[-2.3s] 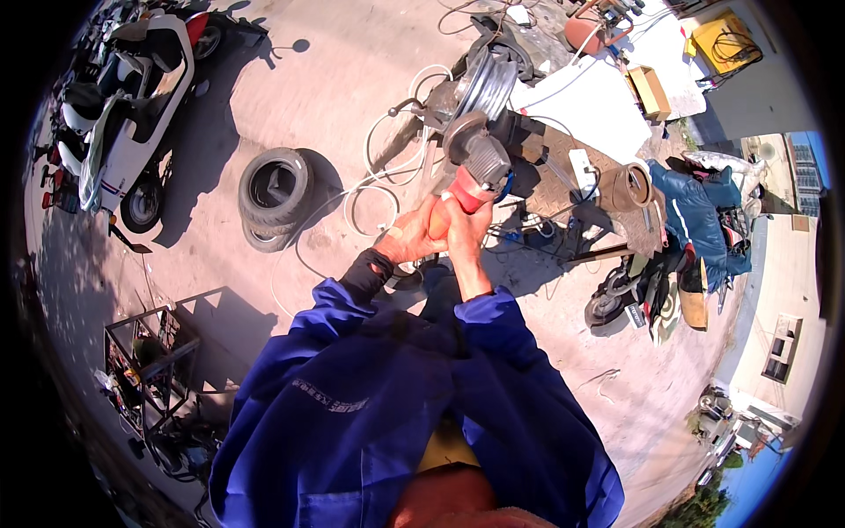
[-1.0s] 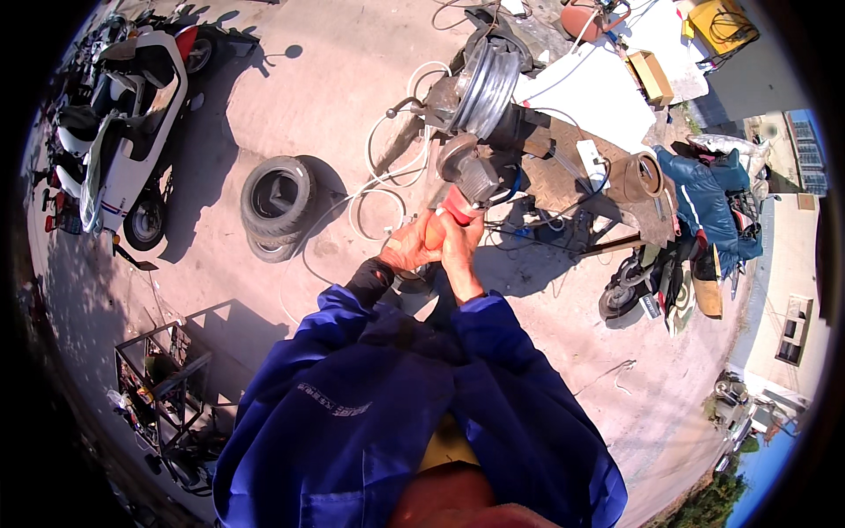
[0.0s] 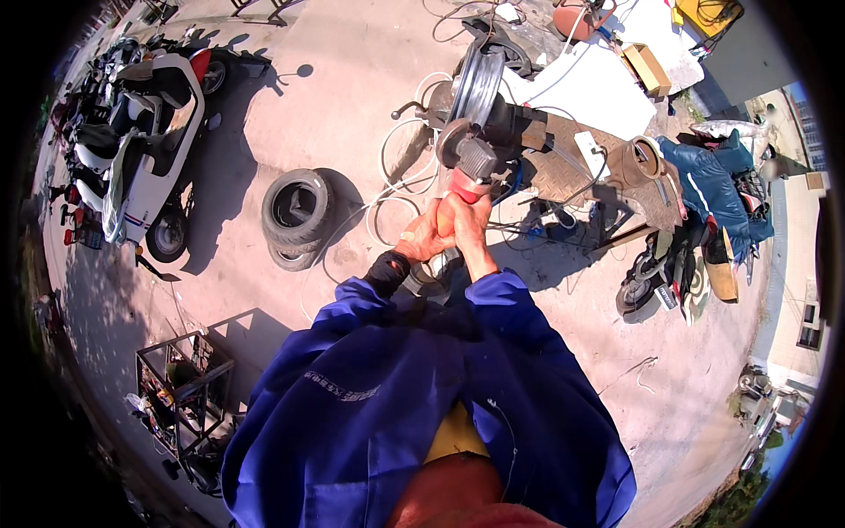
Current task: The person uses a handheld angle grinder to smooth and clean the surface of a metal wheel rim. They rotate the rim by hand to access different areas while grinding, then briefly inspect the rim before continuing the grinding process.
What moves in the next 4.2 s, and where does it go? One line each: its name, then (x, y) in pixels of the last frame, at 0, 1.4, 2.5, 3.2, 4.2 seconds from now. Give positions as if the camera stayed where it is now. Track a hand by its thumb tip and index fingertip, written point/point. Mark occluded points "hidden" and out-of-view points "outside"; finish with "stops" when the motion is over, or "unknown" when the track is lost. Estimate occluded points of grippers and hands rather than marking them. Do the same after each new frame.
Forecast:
red angle grinder: (466, 181) (469, 158) (490, 115) (472, 172) (470, 182)
left hand: (464, 239)/(445, 206) (473, 229)/(445, 191) (490, 192)/(463, 147) (471, 237)/(451, 196) (465, 237)/(445, 201)
right hand: (450, 191)/(463, 181) (452, 173)/(461, 166) (468, 127)/(481, 120) (452, 184)/(469, 171) (451, 193)/(465, 181)

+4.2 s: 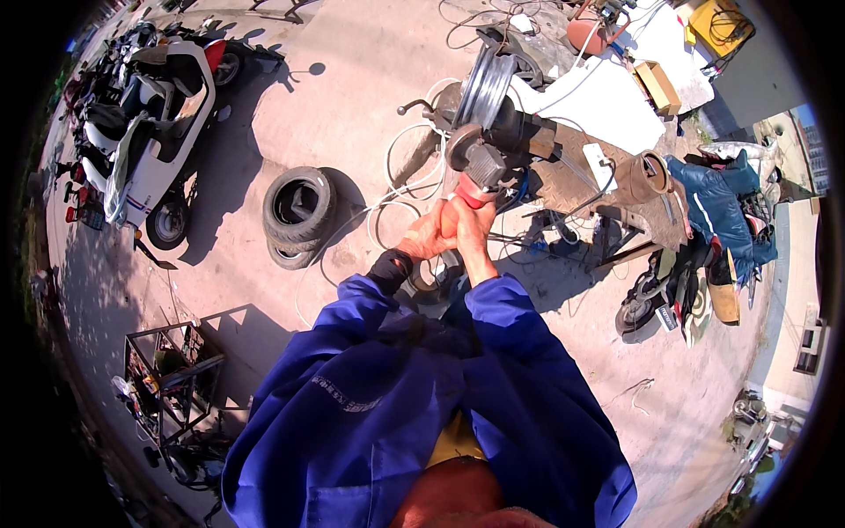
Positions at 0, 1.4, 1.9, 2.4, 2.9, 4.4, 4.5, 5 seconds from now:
red angle grinder: (475, 186) (478, 188) (475, 192) (474, 181) (473, 186) (471, 151) stops
left hand: (466, 243)/(448, 204) (466, 240)/(450, 204) (469, 246)/(451, 216) (470, 230)/(448, 199) (476, 235)/(453, 205) (485, 212)/(448, 182) (487, 208)/(449, 179) (493, 210)/(452, 182)
right hand: (455, 196)/(470, 185) (458, 195)/(473, 183) (457, 200)/(471, 189) (458, 188)/(465, 179) (459, 196)/(468, 186) (459, 166)/(460, 152) stops

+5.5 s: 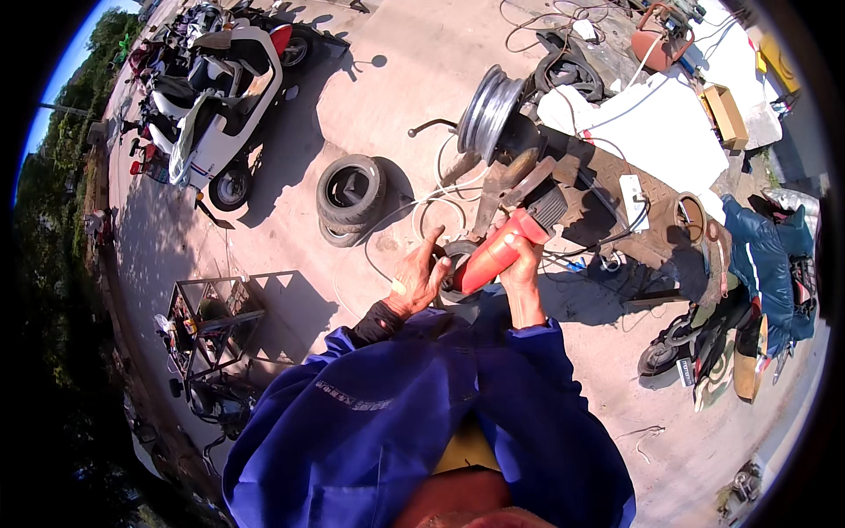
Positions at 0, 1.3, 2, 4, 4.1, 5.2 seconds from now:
red angle grinder: (523, 228) (602, 265) (597, 261) (499, 192) (500, 192) (494, 202)
left hand: (450, 262)/(438, 226) (476, 169)/(473, 123) (476, 152)/(475, 104) (496, 244)/(478, 216) (496, 244)/(479, 216) (493, 250)/(476, 222)
right hand: (511, 236)/(514, 213) (596, 274)/(595, 249) (590, 268)/(589, 246) (486, 205)/(486, 196) (487, 205)/(486, 196) (482, 215)/(481, 204)

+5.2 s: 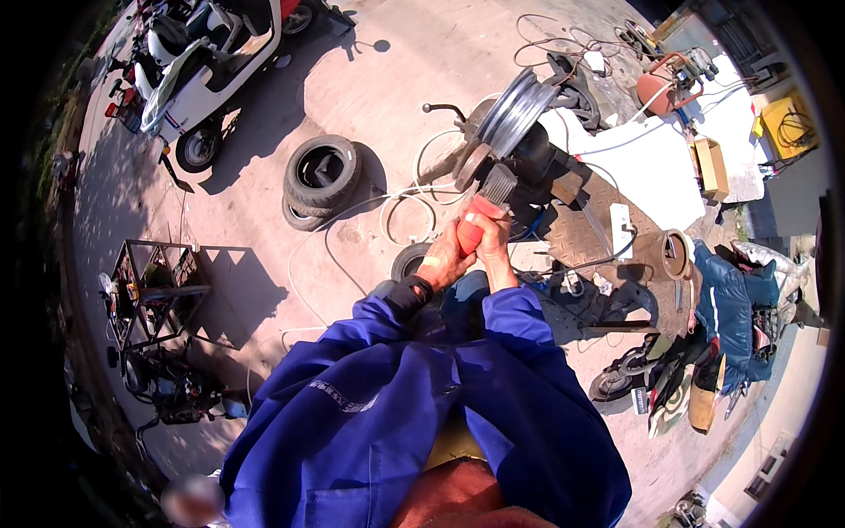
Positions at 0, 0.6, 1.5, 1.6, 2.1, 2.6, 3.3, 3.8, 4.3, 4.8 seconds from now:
red angle grinder: (486, 206) (493, 198) (498, 191) (491, 197) (499, 189) (481, 222) (502, 301) (525, 314) (548, 303) (571, 280)
left hand: (475, 256)/(462, 224) (477, 254)/(464, 220) (484, 246)/(470, 211) (479, 252)/(466, 219) (484, 244)/(470, 211) (466, 276)/(457, 245) (424, 330)/(446, 292) (435, 327)/(466, 303) (466, 328)/(496, 300) (534, 322)/(531, 318)
right hand: (473, 217)/(473, 206) (476, 210)/(480, 200) (482, 202)/(483, 194) (476, 209)/(477, 197) (482, 201)/(484, 191) (469, 230)/(472, 220) (500, 301)/(496, 285) (527, 314)/(522, 296) (547, 307)/(542, 289) (572, 289)/(556, 270)

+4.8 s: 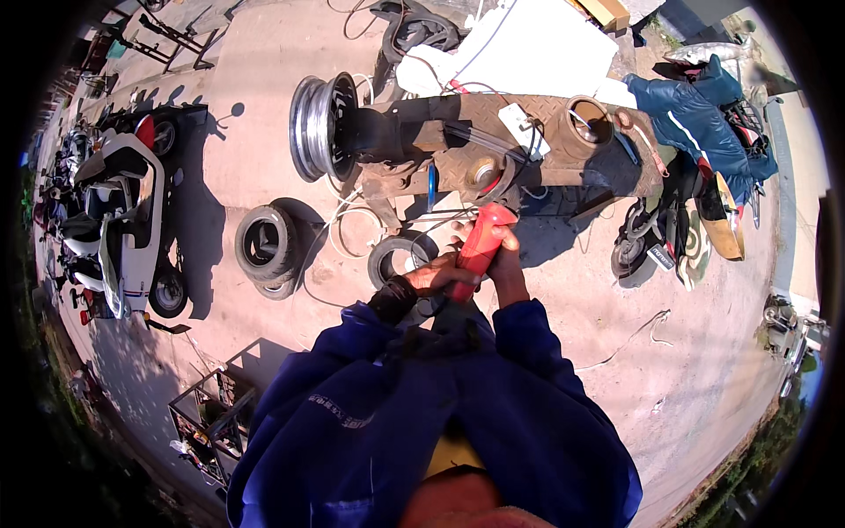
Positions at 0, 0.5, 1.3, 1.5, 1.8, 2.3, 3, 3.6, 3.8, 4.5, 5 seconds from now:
red angle grinder: (494, 218) (468, 136) (460, 129) (459, 130) (461, 130) (466, 126) (489, 135) (478, 128) (474, 123) (473, 127) (463, 131)
left hand: (479, 279)/(480, 272) (484, 190)/(458, 179) (479, 179)/(449, 159) (480, 184)/(454, 169) (483, 189)/(459, 175) (441, 263)/(423, 245) (296, 261)/(290, 251) (294, 301)/(288, 289) (294, 308)/(287, 297) (298, 295)/(289, 282) (336, 190)/(329, 163)
right hand: (498, 227)/(476, 216) (465, 165)/(473, 155) (461, 160)/(475, 144) (460, 162)/(476, 146) (461, 167)/(474, 154) (462, 165)/(473, 154) (469, 169)/(481, 165) (461, 165)/(484, 160) (457, 167)/(480, 161) (465, 166)/(502, 161) (385, 174)/(440, 157)

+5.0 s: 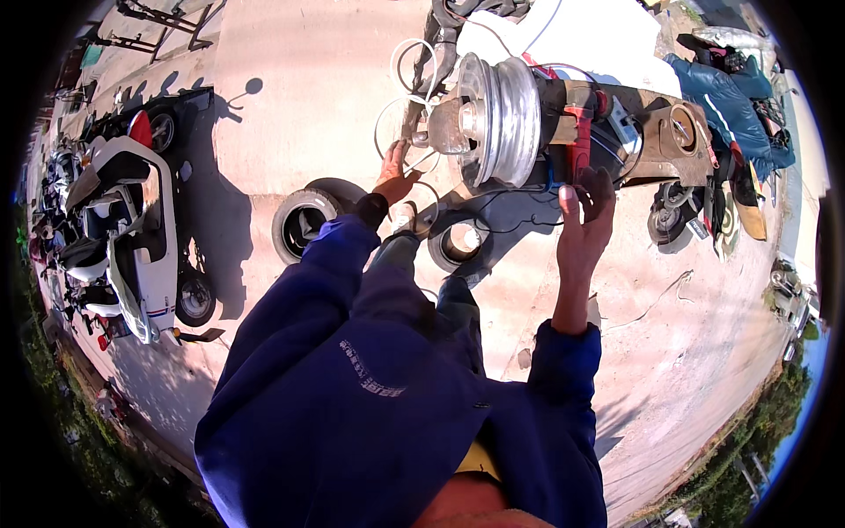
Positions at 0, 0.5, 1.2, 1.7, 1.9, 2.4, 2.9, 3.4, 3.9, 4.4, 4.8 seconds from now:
silver metal wheel rim: (502, 121) (500, 116) (491, 110) (493, 113) (490, 104) (481, 98) (488, 110) (494, 123) (495, 111) (496, 128) (495, 115)
metal vise handle: (412, 139) (426, 157) (400, 114) (404, 159) (416, 182) (421, 105) (415, 147) stops
left hand: (418, 174)/(405, 143) (437, 172)/(433, 182) (381, 95)/(409, 111) (415, 145)/(425, 159) (419, 173)/(434, 199) (408, 75)/(420, 81) (446, 105)/(504, 51) (465, 89)/(538, 91) (467, 77)/(527, 72) (464, 101)/(533, 104) (454, 75)/(519, 67)
right hand: (565, 187)/(602, 168) (473, 171)/(535, 145) (462, 161)/(527, 145) (467, 177)/(528, 161) (468, 165)/(529, 145) (458, 154)/(523, 123) (453, 158)/(540, 134) (401, 320)/(429, 336) (325, 312)/(330, 327) (338, 289)/(357, 315) (466, 176)/(532, 199)

